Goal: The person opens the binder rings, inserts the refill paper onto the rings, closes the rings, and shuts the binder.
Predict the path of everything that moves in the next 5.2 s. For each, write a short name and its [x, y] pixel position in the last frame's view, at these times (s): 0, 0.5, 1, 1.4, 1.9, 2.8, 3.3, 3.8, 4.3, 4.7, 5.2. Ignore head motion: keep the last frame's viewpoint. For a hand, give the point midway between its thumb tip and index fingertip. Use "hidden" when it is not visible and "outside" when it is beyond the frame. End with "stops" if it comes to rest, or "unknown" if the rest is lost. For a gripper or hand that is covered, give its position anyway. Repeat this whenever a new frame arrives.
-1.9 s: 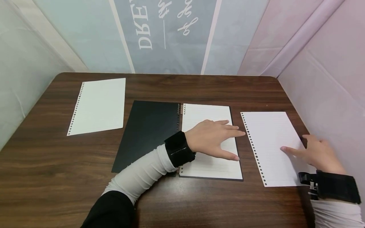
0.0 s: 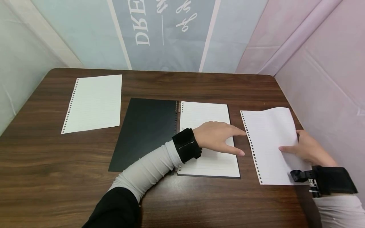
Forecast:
white punched refill sheet: [270, 146] [265, 145] [266, 141] [269, 131] [276, 126] [265, 119] [258, 120] [250, 123] [237, 124] [226, 126] [214, 129]
left hand: [249, 145] [250, 144] [251, 136] [245, 123] [240, 115] [238, 117] [230, 120] [222, 121] [211, 123] [200, 124] [189, 125]
right hand: [295, 142] [296, 136] [297, 133] [296, 129] [305, 124] [295, 117] [288, 117] [279, 118] [266, 120] [253, 122] [240, 124]

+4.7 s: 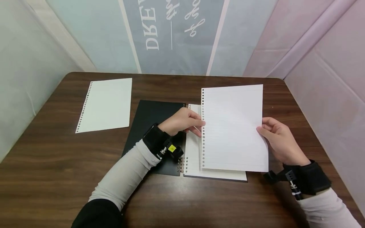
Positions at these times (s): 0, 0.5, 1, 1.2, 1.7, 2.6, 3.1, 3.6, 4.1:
white punched refill sheet: [233, 129] [220, 131] [215, 134] stops
left hand: [207, 126] [195, 127] [191, 128] [191, 130] [191, 132] [192, 134] [188, 131] [198, 156] [193, 171]
right hand: [261, 125] [247, 127] [241, 128] stops

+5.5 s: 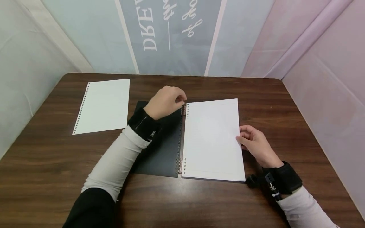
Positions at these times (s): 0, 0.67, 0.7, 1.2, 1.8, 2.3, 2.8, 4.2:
left hand: [187, 102] [194, 109] [194, 109] [195, 111] [194, 112] [194, 112] [194, 111] [172, 102]
right hand: [240, 133] [240, 134] [240, 134] [240, 134] [246, 130] [242, 128] [236, 136] [238, 117]

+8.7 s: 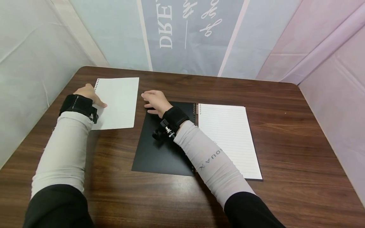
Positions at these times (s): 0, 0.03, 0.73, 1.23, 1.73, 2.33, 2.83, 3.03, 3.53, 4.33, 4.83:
white punched refill sheet: [114, 103] [114, 103] [111, 102] [112, 104] [110, 98] [123, 98] [128, 100] [133, 101] [140, 102] [156, 106] [168, 109]
left hand: [96, 96] [96, 96] [93, 102] [88, 95] [88, 92] [101, 91] [108, 94] [111, 96] [118, 101] [132, 107] [144, 111]
right hand: [145, 93] [145, 93] [150, 93] [149, 93] [147, 95] [147, 92] [149, 96] [153, 96] [161, 96] [177, 101] [190, 104]

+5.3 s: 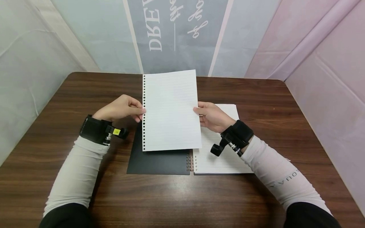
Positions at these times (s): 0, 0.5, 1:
white punched refill sheet: [171, 111] [177, 113] [187, 116]
left hand: [146, 114] [152, 115] [160, 119]
right hand: [193, 106] [201, 108] [210, 111]

